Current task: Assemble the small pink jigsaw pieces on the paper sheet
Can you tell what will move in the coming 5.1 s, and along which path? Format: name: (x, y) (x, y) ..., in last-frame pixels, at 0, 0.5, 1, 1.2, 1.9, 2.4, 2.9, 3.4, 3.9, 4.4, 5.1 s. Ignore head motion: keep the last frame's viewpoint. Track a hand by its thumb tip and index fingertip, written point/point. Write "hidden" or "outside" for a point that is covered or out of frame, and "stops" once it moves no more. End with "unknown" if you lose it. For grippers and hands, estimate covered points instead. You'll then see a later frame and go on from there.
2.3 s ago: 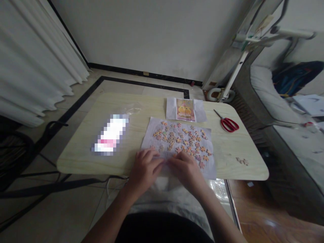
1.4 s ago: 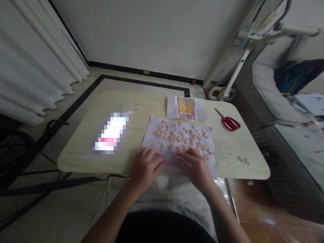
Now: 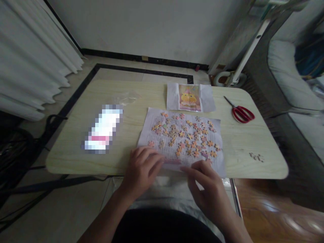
small pink jigsaw piece: hidden hidden hidden hidden (203, 154) (194, 161) (193, 165) (191, 163) (185, 160) (182, 162) (181, 163)
left hand: (160, 162)/(164, 158) (147, 207)/(152, 210) (149, 197)/(150, 201) (162, 189)/(158, 193) (155, 175)/(159, 181) (159, 174)/(162, 176) unknown
right hand: (190, 175)/(179, 169) (202, 208)/(192, 202) (201, 202)/(191, 198) (216, 175)/(212, 170) (208, 158)/(204, 155) (200, 167)/(198, 162) (194, 174)/(194, 167) (195, 168)/(191, 165) (187, 163)/(183, 165) (186, 163)/(183, 166) (184, 170)/(177, 166)

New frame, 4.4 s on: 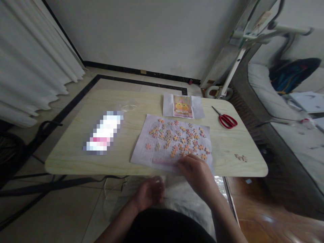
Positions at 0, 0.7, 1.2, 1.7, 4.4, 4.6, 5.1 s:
right hand: (180, 163)/(177, 166) (178, 170)/(172, 166) (190, 207)/(187, 211) (204, 213)/(198, 214) (184, 227)/(175, 220) (189, 227)/(182, 222) (234, 168)/(230, 165)

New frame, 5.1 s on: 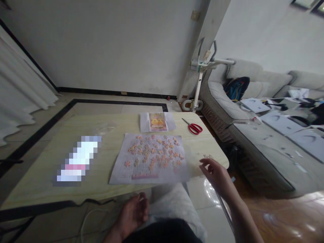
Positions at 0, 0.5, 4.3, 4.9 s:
small pink jigsaw piece: hidden hidden (185, 174) (219, 159)
right hand: (201, 166)/(199, 164) (177, 171)/(177, 170) (187, 177)/(186, 174) (219, 161)/(219, 159)

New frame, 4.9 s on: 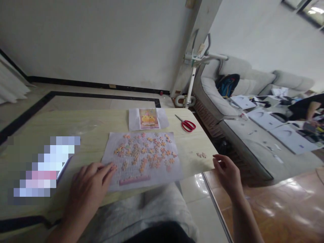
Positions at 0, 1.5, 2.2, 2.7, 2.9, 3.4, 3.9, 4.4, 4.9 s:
small pink jigsaw piece: (214, 157) (143, 177) (146, 173) hidden hidden hidden hidden hidden hidden
left hand: (113, 170)/(114, 166) (141, 182)/(145, 185) (142, 179)/(145, 179) (143, 178)/(145, 179) (143, 179)/(145, 179) (144, 178)/(144, 177) (138, 178)/(140, 179) (115, 168)/(117, 168) (117, 171)/(118, 169)
right hand: (214, 159)/(213, 157) (147, 182)/(140, 178) (150, 173)/(147, 173) (151, 172)/(150, 179) (153, 172)/(150, 176) (153, 177)/(149, 182) (177, 168)/(173, 164) (178, 171)/(176, 168) (174, 169)/(173, 165)

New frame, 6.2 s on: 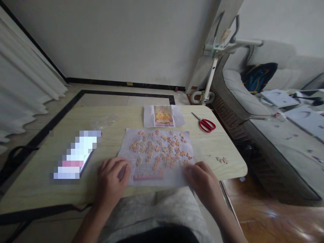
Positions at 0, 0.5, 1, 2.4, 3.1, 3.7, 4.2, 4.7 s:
left hand: (128, 164)/(129, 165) (126, 164)/(129, 165) (127, 164)/(130, 166) (142, 180)/(147, 183) (134, 169)/(135, 175) (134, 171)/(133, 173) (136, 173)/(136, 173) (133, 171)/(134, 172)
right hand: (186, 171)/(185, 171) (195, 172)/(192, 169) unknown

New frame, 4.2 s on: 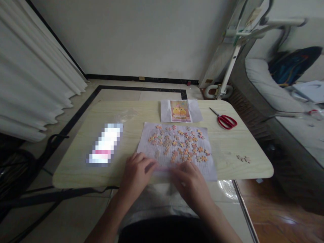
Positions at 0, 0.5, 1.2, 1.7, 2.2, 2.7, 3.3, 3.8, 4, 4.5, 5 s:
left hand: (156, 164)/(155, 164) (154, 163)/(154, 163) (153, 169)/(155, 165) (155, 172)/(160, 165) (152, 169)/(157, 165) stops
right hand: (175, 175)/(169, 173) (175, 176)/(170, 175) (184, 171)/(178, 166) (190, 170)/(185, 166) (190, 170)/(185, 166) (183, 171)/(180, 167) stops

